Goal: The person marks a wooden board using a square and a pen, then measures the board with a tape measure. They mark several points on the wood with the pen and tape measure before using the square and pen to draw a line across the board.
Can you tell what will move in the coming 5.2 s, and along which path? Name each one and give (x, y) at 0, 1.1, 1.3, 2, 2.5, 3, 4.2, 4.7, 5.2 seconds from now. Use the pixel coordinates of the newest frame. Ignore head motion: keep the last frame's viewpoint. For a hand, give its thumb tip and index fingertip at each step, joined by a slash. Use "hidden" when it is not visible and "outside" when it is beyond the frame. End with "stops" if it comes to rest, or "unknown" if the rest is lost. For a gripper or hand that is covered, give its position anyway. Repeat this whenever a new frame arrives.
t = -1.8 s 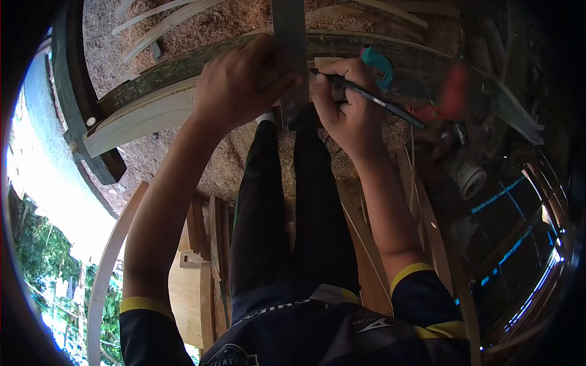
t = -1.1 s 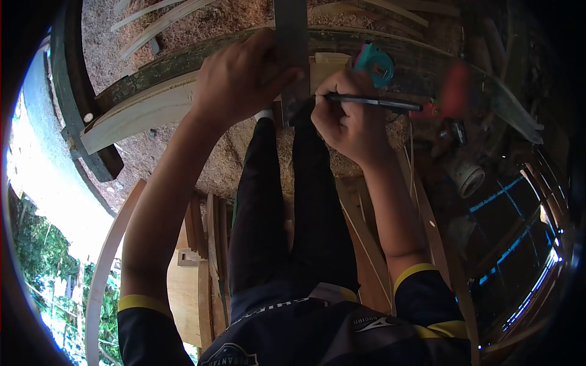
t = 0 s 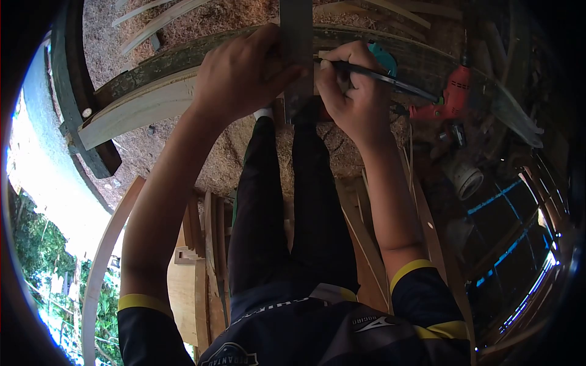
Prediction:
metal try square: (298, 55) (335, 62) (394, 68) (403, 56) (410, 56) (414, 50) stops
black pen: (377, 77) (368, 136) (407, 141) (417, 112) (427, 122) (405, 100) (380, 195) (364, 198) (381, 163)
teal and pink tape measure: (383, 60) (383, 60) (383, 60) (383, 60) (383, 60) (380, 69) (336, 165) (330, 169) (359, 129)
left hand: (295, 70)/(277, 41) (290, 47)/(283, 47) (269, 36)/(281, 36) (389, 132)/(358, 100) (357, 142)/(330, 110) (330, 181)/(316, 142) (313, 147)/(310, 142) (296, 165)/(297, 163) (294, 130)/(295, 118)
right hand: (321, 65)/(327, 64) (345, 130)/(360, 101) (385, 130)/(405, 109) (413, 105)/(417, 87) (425, 103)/(434, 90) (382, 91)/(413, 72) (346, 195)/(346, 148) (316, 191)/(345, 146) (353, 143)/(364, 124)

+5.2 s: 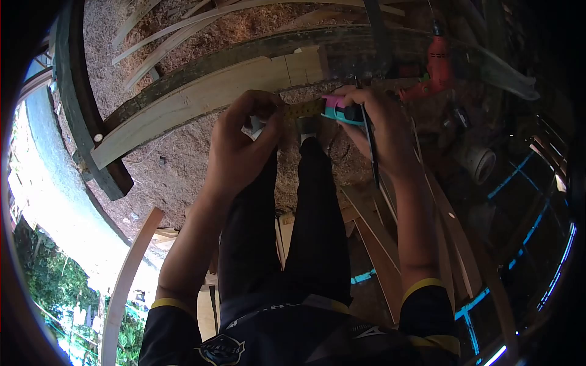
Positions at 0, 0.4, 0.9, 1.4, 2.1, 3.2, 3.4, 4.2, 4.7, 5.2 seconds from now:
black pen: (369, 135) (383, 119) (384, 87) (397, 84) (401, 87) (391, 97) (390, 97) (389, 99) stops
teal and pink tape measure: (342, 110) (353, 99) (345, 69) (351, 58) (351, 53) (351, 62) stops
left hand: (277, 115)/(276, 106) (286, 100)/(282, 92) (280, 76)/(273, 67) (289, 74)/(275, 70) (287, 75)/(281, 73) (278, 73)/(272, 68) stops
right hand: (338, 123)/(341, 99) (366, 105)/(343, 89) (360, 70)/(339, 64) (352, 73)/(336, 71) (353, 75)/(348, 70) (359, 81)/(351, 74) (358, 84)/(353, 76) stops

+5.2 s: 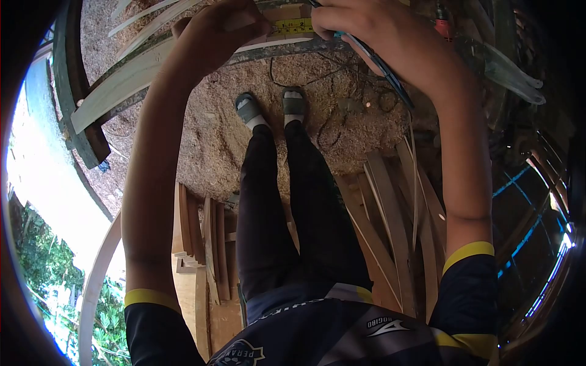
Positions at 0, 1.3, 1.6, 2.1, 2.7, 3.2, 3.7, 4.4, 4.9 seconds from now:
thick pale wooden board: (156, 62) (156, 62) (156, 62) (156, 62) (156, 62) (156, 62) (156, 62) (156, 62) (177, 51)
black pen: (375, 57) (344, 2) (358, 12) (392, 20) (384, 22) (383, 23) (380, 22) (381, 26) (357, 45)
teal and pink tape measure: (340, 34) outside (316, 1) (357, 0) (347, 1) outside outside (346, 1) (341, 24)
left hand: (256, 30)/(251, 24) outside (267, 4)/(271, 1) (266, 6)/(267, 3) (257, 8)/(254, 9) (258, 9)/(253, 11) (260, 9)/(253, 11) (261, 4)/(260, 5) outside
right hand: (342, 36)/(334, 29) (297, 2)/outside (316, 13)/outside (359, 11)/outside (354, 9)/outside (354, 6)/outside (357, 6)/outside (356, 8)/outside (333, 27)/(344, 4)

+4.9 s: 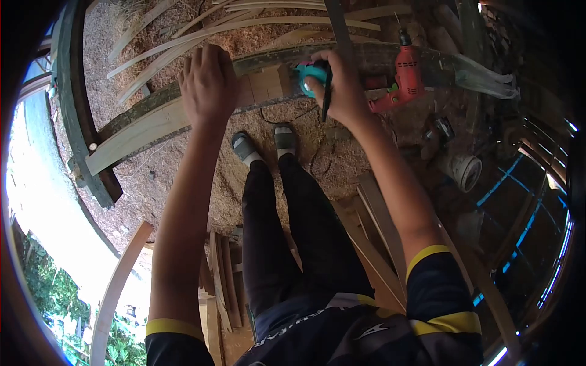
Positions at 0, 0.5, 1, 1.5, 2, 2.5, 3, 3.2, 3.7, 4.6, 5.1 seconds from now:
thick pale wooden board: (183, 112) (178, 113) (178, 111) (175, 134) (166, 111) (171, 115) (173, 111) (169, 107) (183, 114) (196, 107) (182, 105)
black pen: (327, 94) (321, 92) (281, 97) (284, 117) (285, 89) (293, 71) (273, 76) (270, 73) (273, 91) (335, 91) (329, 116)
teal and pink tape measure: (312, 78) (303, 75) (313, 70) (313, 70) (313, 70) (313, 70) (313, 70) (313, 70) (313, 70) (323, 76) (305, 97)
left hand: (223, 52)/(218, 56) (226, 54)/(222, 60) (213, 106)/(191, 74) (202, 130)/(194, 107) (208, 114)/(185, 89) (200, 94)/(173, 98) (196, 91)/(177, 80) (198, 126)/(174, 70) (190, 136)/(181, 81) (188, 134)/(181, 82) (231, 115)/(232, 98)
right hand: (306, 81)/(313, 59) (304, 76)/(308, 62) (257, 107)/(261, 67) (273, 131)/(263, 97) (260, 101)/(258, 63) (252, 74)/(262, 45) (266, 95)/(253, 46) (277, 85)/(251, 44) (267, 112)/(258, 60) (310, 87)/(325, 55) (288, 115)/(310, 78)

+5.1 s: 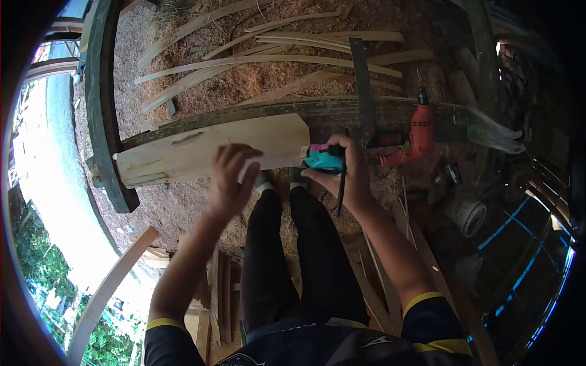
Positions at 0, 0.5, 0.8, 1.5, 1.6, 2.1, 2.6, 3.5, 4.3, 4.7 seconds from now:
thick pale wooden board: (212, 148) (212, 148) (212, 148) (206, 142) (200, 139) (196, 131) stops
black pen: (342, 178) (320, 190) (311, 193) (317, 138) (318, 126) (307, 108) (314, 119) stops
teal and pink tape measure: (323, 159) (288, 169) (267, 180) (220, 116) (225, 105) (229, 103) stops
left hand: (256, 167)/(258, 151) (279, 175)/(276, 143) (262, 172)/(261, 146) (234, 147)/(231, 111) (238, 137)/(235, 104) (246, 139)/(240, 106) stops
right hand: (307, 172)/(330, 142) (292, 174)/(297, 152) (280, 186)/(281, 155) (288, 112)/(285, 108) (280, 112)/(280, 109) (277, 112)/(278, 110) (282, 122)/(285, 114) stops

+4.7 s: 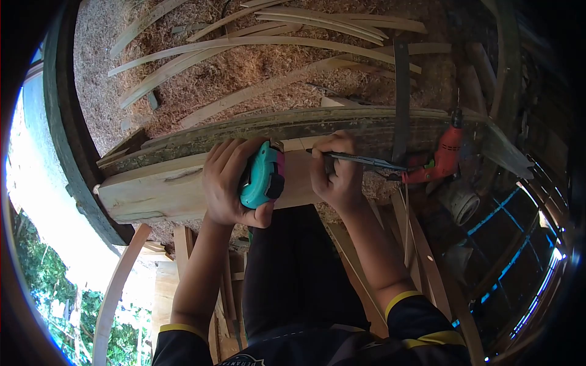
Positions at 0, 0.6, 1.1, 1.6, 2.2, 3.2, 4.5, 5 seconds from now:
thick pale wooden board: (204, 184) (214, 200) (212, 200) (204, 174) (209, 169) (215, 179) (206, 204) (208, 199)
black pen: (357, 159) (321, 239) (379, 230) (388, 223) (396, 227) (372, 225) (377, 220) (374, 219)
teal and pink tape measure: (264, 175) (291, 217) (356, 221) (378, 210) (387, 219) (372, 217) (375, 211) (372, 212)
left hand: (282, 204)/(260, 140) (276, 232)/(270, 183) (250, 205)/(243, 167) (223, 200)/(224, 141) (216, 189)/(223, 152) (221, 202)/(218, 160) (316, 152)/(286, 149) (327, 157)/(287, 149)
right hand: (314, 151)/(321, 150) (299, 239)/(307, 213) (336, 227)/(367, 219) (357, 211)/(390, 206) (367, 219)/(399, 215) (354, 220)/(381, 212) (356, 213)/(385, 206) (354, 215)/(383, 207)

